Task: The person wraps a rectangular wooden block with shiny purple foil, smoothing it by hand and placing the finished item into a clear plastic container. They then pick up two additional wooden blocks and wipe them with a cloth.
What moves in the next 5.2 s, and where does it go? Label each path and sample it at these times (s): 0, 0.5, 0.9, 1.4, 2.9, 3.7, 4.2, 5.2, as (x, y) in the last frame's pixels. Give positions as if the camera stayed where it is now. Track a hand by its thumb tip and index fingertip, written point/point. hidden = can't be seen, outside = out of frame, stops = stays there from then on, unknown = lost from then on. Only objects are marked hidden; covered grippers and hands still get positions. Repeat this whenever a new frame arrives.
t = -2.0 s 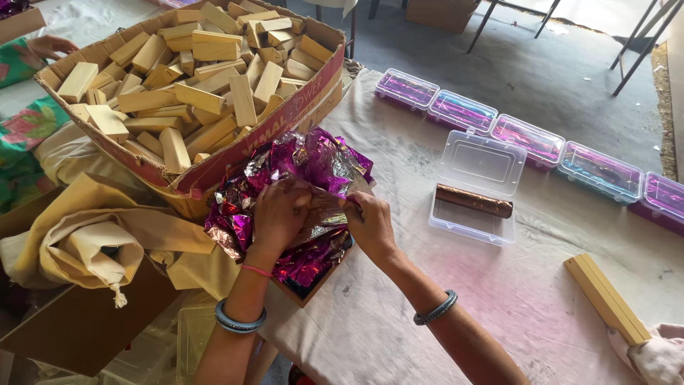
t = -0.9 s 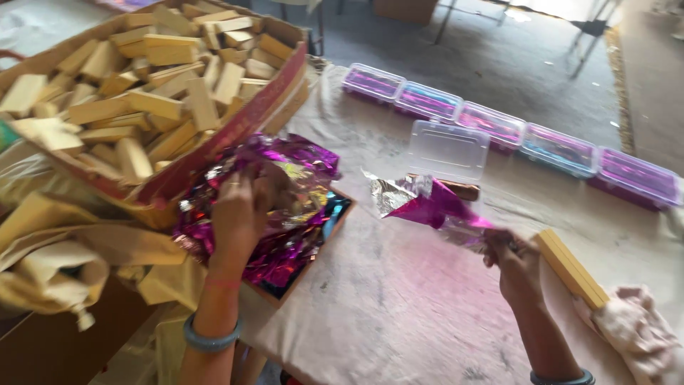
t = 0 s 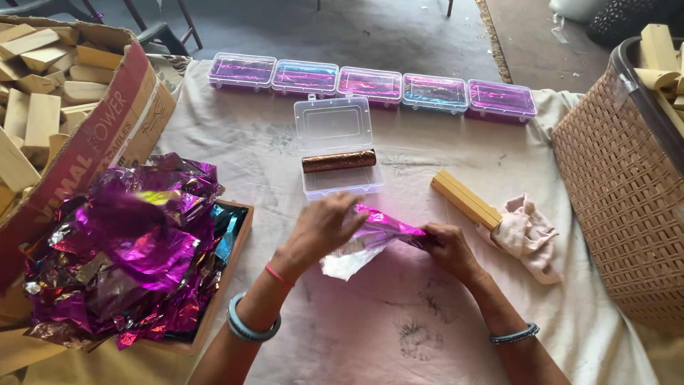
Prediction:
purple and silver foil sheet: (369, 235) (373, 226) (384, 232) (388, 247) (386, 246) (396, 258) (415, 265) (424, 231)
rectangular wooden block: (467, 200) (467, 200) (467, 200) (467, 200) (433, 198) (415, 221) (419, 224) (423, 216)
left hand: (368, 212)/(357, 190) (381, 262)/(384, 254) (410, 251)/(421, 231) (410, 248)/(415, 232) (421, 266)/(414, 224) (431, 279)/(414, 234) (400, 232)/(405, 204) (404, 216)/(415, 202)
right hand: (415, 239)/(415, 231) (426, 226)/(428, 229) (435, 232)/(435, 228) (435, 228)/(436, 224) (439, 219)/(447, 205) (424, 235)/(428, 212) (421, 240)/(428, 216) (453, 203)/(454, 203)

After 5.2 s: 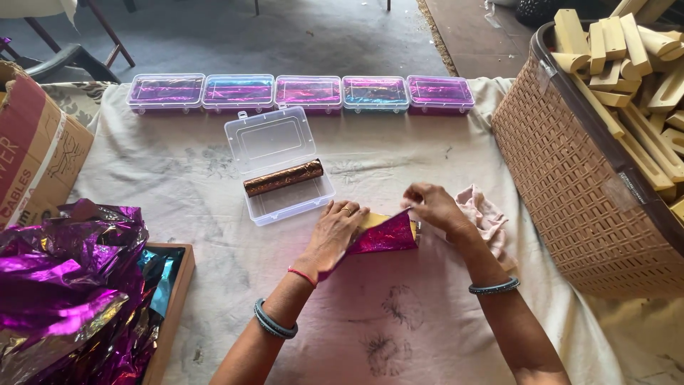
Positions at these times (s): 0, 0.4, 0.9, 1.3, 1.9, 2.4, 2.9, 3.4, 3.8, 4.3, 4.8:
purple and silver foil sheet: (379, 235) (377, 236) (379, 222) (388, 246) (392, 247) (383, 247) (383, 235) (378, 240) (377, 252) (386, 254) (389, 253)
rectangular wooden block: (376, 221) (380, 224) (385, 226) (388, 228) (384, 230) (378, 233) (383, 227) (373, 229) (377, 231) (373, 231) (374, 224)
left hand: (357, 224)/(366, 209) (362, 229)/(368, 215) (369, 229)/(368, 208) (358, 237)/(370, 223) (363, 244)/(364, 206) (346, 246)/(334, 214) (339, 240)/(338, 214) (339, 241)/(342, 221) (384, 262)/(388, 245) (396, 288)/(403, 251) (396, 288)/(402, 258)
right hand: (404, 204)/(405, 203) (399, 229)/(402, 220) (392, 203)/(408, 198) (414, 223)/(416, 224) (406, 241)/(408, 209) (406, 241)/(404, 216) (406, 238)/(402, 218) (398, 272)/(390, 252) (392, 331)/(382, 299) (374, 241)/(364, 212) (380, 227)/(379, 215)

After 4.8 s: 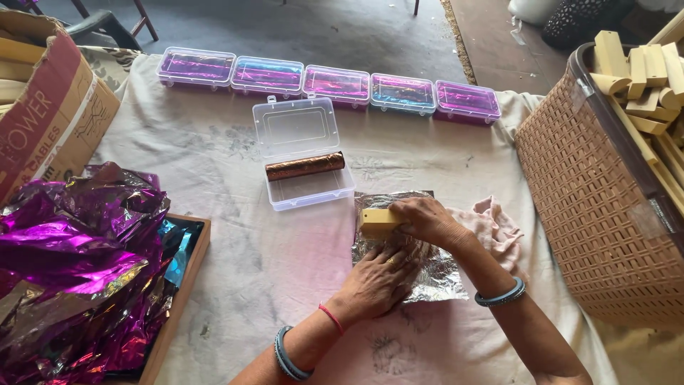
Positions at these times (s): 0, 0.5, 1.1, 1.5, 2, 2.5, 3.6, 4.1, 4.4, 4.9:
purple and silver foil sheet: (406, 251) (409, 251) (409, 250) (408, 254) (413, 238) (409, 248) (412, 255) (410, 235) (409, 248) (406, 239)
rectangular wooden block: (391, 221) (394, 222) (397, 222) (397, 222) (404, 226) (400, 228) (402, 232) (397, 232) (401, 237) (401, 228)
left hand: (410, 287)/(419, 258) (410, 287)/(421, 256) (409, 289)/(415, 260) (405, 269)/(407, 254) (385, 219)/(391, 180) (378, 228)/(373, 221) (369, 230)/(374, 225) (373, 224)/(366, 222) (378, 236)/(367, 230) (378, 238)/(378, 203)
right hand: (397, 225)/(398, 213) (394, 221)/(391, 200) (410, 204)/(409, 197) (420, 218)/(416, 213) (421, 224)/(418, 216) (424, 225)/(420, 217) (424, 225)/(416, 213) (421, 234)/(416, 222) (423, 240)/(418, 221) (413, 236)/(414, 206)

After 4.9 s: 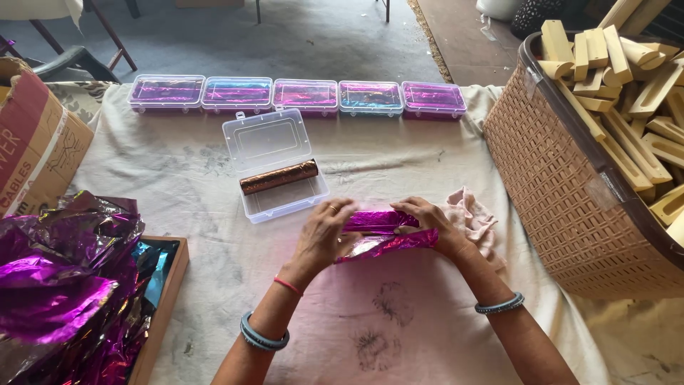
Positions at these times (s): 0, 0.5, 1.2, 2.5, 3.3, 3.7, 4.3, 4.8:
purple and silver foil sheet: (385, 234) (379, 240) (382, 234) (375, 237) (369, 237) stops
rectangular wooden block: (381, 225) (378, 221) (382, 220) (372, 225) stops
left hand: (357, 236)/(354, 202) (359, 241)/(351, 235) (359, 225)/(360, 207) (377, 301)/(373, 256) (348, 275)/(354, 273) (345, 273)/(351, 275) (360, 223)/(354, 213) (359, 230)/(358, 213)
right hand: (393, 231)/(391, 202) (401, 227)/(397, 205) (395, 233)/(395, 205) (393, 233)/(385, 213) (386, 231)/(378, 212) (383, 229)/(375, 207) stops

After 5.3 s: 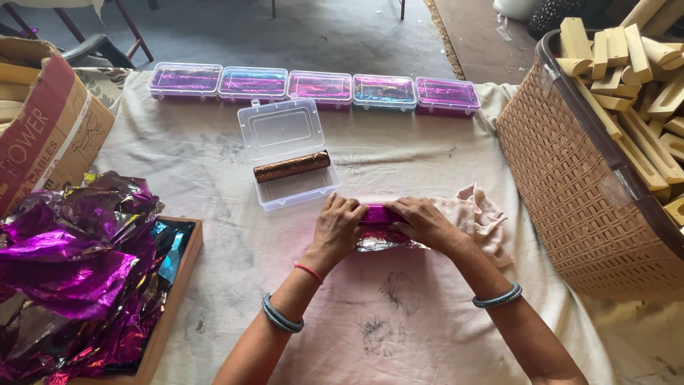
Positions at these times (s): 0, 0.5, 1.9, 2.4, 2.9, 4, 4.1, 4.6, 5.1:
purple and silver foil sheet: (379, 225) (376, 229) (374, 242) (366, 246) (353, 234) (345, 244) (344, 244) (321, 226) (334, 238)
rectangular wooden block: (379, 216) (376, 225) (374, 242) (366, 246) (353, 234) (345, 244) (344, 244) (321, 226) (334, 238)
left hand: (359, 225)/(363, 209) (363, 235)/(356, 217) (357, 255)/(361, 230) (337, 230)/(332, 212) (309, 221)/(341, 225) (329, 241)/(327, 233) (328, 242)/(326, 233) (308, 222)/(310, 222) (317, 237)/(317, 228)
right hand: (394, 224)/(385, 204) (393, 236)/(386, 211) (391, 255)/(384, 227) (390, 256)/(382, 232) (370, 249)/(369, 226) (354, 259)/(346, 244) (352, 258)/(344, 243) (331, 242)/(334, 212) (344, 247)/(336, 237)

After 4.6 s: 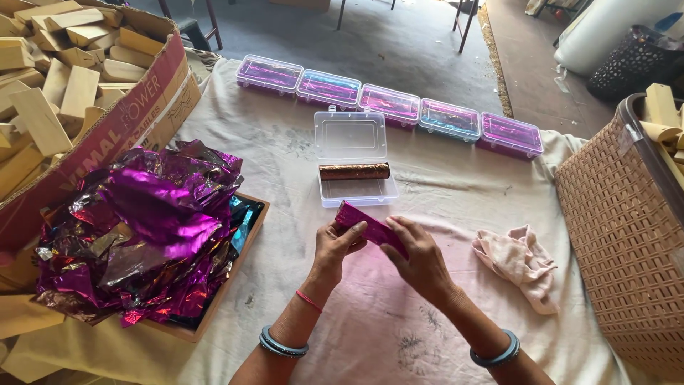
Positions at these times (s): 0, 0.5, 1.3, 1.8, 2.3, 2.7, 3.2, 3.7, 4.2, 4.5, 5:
purple and silver foil sheet: (373, 230) (382, 244) (349, 177) (346, 183) (345, 184) (348, 189) (346, 188) (347, 187) (346, 186) (349, 184) (361, 187)
rectangular wooden block: (373, 230) (382, 244) (349, 177) (346, 183) (345, 184) (348, 189) (346, 188) (347, 187) (346, 186) (349, 184) (361, 187)
left hand: (361, 224)/(361, 224) (368, 240)/(369, 231) (336, 227)/(332, 200) (332, 227)/(332, 202) (334, 206)/(324, 178) (351, 206)/(332, 182) (325, 193)/(322, 180) (325, 187)/(320, 188) (327, 194)/(323, 184) (331, 192)/(321, 171) (332, 195)/(329, 179)
right hand: (380, 247)/(389, 219) (389, 255)/(382, 244) (362, 185)/(363, 171) (364, 189)/(363, 177) (362, 188)/(361, 180) (360, 194)/(361, 182) (362, 191)/(361, 183) (361, 194)/(361, 182) (364, 196)/(360, 180) (361, 195)/(359, 182) (391, 185)/(391, 166)

